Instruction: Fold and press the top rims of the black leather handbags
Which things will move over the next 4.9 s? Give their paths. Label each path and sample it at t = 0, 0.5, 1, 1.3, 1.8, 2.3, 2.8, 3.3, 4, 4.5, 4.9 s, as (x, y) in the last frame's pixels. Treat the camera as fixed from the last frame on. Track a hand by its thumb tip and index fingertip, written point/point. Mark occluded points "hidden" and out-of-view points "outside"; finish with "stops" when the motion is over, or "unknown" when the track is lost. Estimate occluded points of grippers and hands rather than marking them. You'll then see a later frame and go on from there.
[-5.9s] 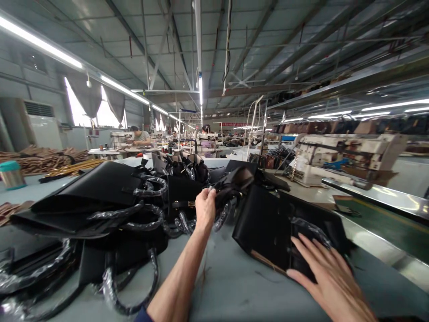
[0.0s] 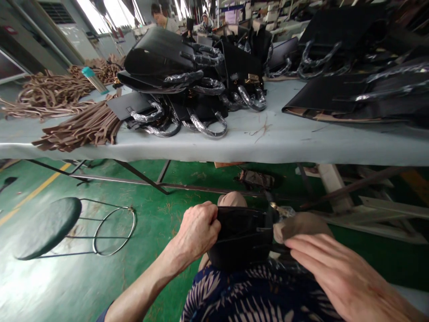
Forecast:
left hand: (213, 221)/(210, 224) (213, 226)/(213, 229) (213, 221)/(212, 226) (214, 224)/(213, 229) (213, 226)/(216, 232) (211, 226)/(218, 225) (225, 227)/(224, 225) (227, 214)/(224, 223) (224, 211)/(221, 217) (225, 209)/(223, 216) (222, 207)/(222, 215)
right hand: (315, 263)/(286, 258) (277, 225)/(259, 229) (295, 241)/(278, 239) (294, 246)/(279, 244) (281, 228)/(281, 243) (274, 222)/(270, 221) (268, 222)/(260, 214) (267, 221)/(261, 211) (254, 209)/(251, 213) (255, 206)/(257, 219) (252, 207)/(251, 212)

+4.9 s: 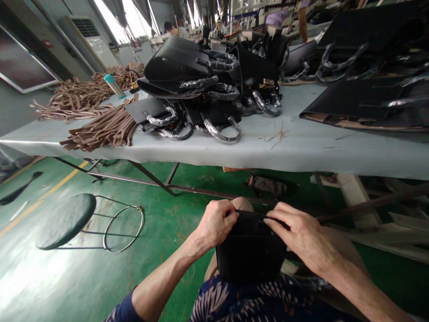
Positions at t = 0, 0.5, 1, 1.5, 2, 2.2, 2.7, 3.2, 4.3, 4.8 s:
black leather handbag with gold clasp: (250, 247) (250, 247) (250, 247) (248, 249) (296, 219) (311, 220) (285, 245) (259, 253) (258, 243) (256, 233)
left hand: (234, 215)/(234, 223) (234, 214)/(234, 222) (233, 215)/(235, 222) (243, 224)/(237, 222) (267, 186)/(248, 172) (284, 174)/(257, 164) (232, 214)/(245, 187) (229, 224)/(236, 213) (238, 221)/(237, 215) (237, 207)/(233, 208)
right hand: (267, 217)/(265, 223) (258, 213)/(255, 217) (256, 214)/(258, 223) (252, 210)/(251, 216) (309, 185)/(299, 188) (320, 182)/(306, 186) (310, 214)/(309, 221) (269, 224)/(273, 233) (264, 210)/(275, 227) (264, 211)/(269, 224)

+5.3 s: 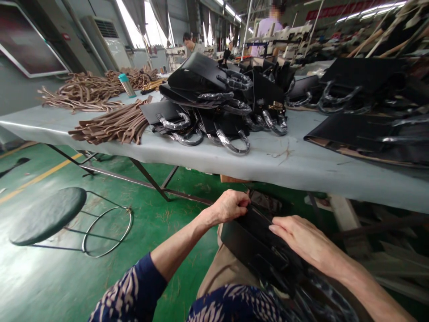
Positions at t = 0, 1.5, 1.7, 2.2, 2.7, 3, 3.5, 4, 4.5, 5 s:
black leather handbag with gold clasp: (260, 246) (261, 240) (260, 240) (261, 240) (264, 241) (262, 237) (247, 246) (242, 263) (242, 257) (245, 259)
left hand: (243, 211)/(241, 212) (246, 208)/(244, 207) (247, 208)/(243, 207) (249, 210)/(245, 210) (255, 226)/(247, 191) (257, 221)/(247, 191) (233, 212)/(254, 201) (238, 236)/(248, 226) (246, 230)/(254, 224) (252, 223)/(252, 224)
right hand: (274, 225)/(280, 240) (274, 220)/(288, 234) (274, 220)/(288, 233) (259, 211)/(263, 220) (261, 205)/(261, 212) (273, 198)/(276, 208) (287, 215)/(305, 240) (270, 235)/(278, 251) (269, 230)/(277, 245) (268, 226)/(277, 244)

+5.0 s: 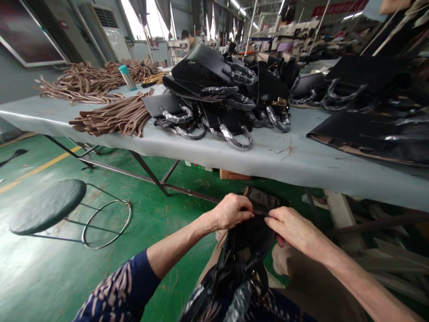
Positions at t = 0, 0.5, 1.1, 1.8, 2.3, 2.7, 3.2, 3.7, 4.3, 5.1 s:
left hand: (253, 216)/(252, 217) (251, 214)/(252, 217) (251, 212)/(251, 216) (252, 211)/(249, 212) (250, 211)/(246, 211) (248, 210)/(245, 207) (254, 215)/(253, 203) (260, 224)/(258, 210) (241, 225)/(246, 215) (244, 219)/(243, 221)
right hand: (268, 220)/(277, 237) (267, 216)/(265, 218) (263, 213)/(265, 221) (260, 214)/(259, 220) (257, 212)/(257, 217) (260, 213)/(260, 218) (260, 211)/(259, 217) (262, 215)/(265, 226) (264, 216)/(272, 230) (261, 214)/(265, 228)

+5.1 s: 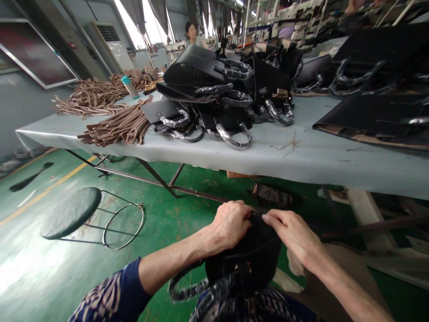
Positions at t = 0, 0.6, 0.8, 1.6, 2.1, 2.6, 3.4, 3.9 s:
black leather handbag with gold clasp: (244, 256) (243, 254) (244, 254) (243, 255) (244, 255) (245, 258) (256, 262) (257, 266)
left hand: (247, 221)/(247, 223) (247, 216)/(244, 218) (246, 216)/(245, 218) (248, 219)/(250, 213) (250, 219)/(254, 217) (251, 218)/(256, 220) (234, 234)/(242, 227) (237, 225)/(240, 230)
right hand: (265, 215)/(271, 231) (265, 215)/(270, 231) (262, 219)/(260, 219) (255, 216)/(260, 227) (256, 215)/(262, 227) (257, 218)/(253, 218) (259, 220)/(264, 231) (259, 222)/(259, 230)

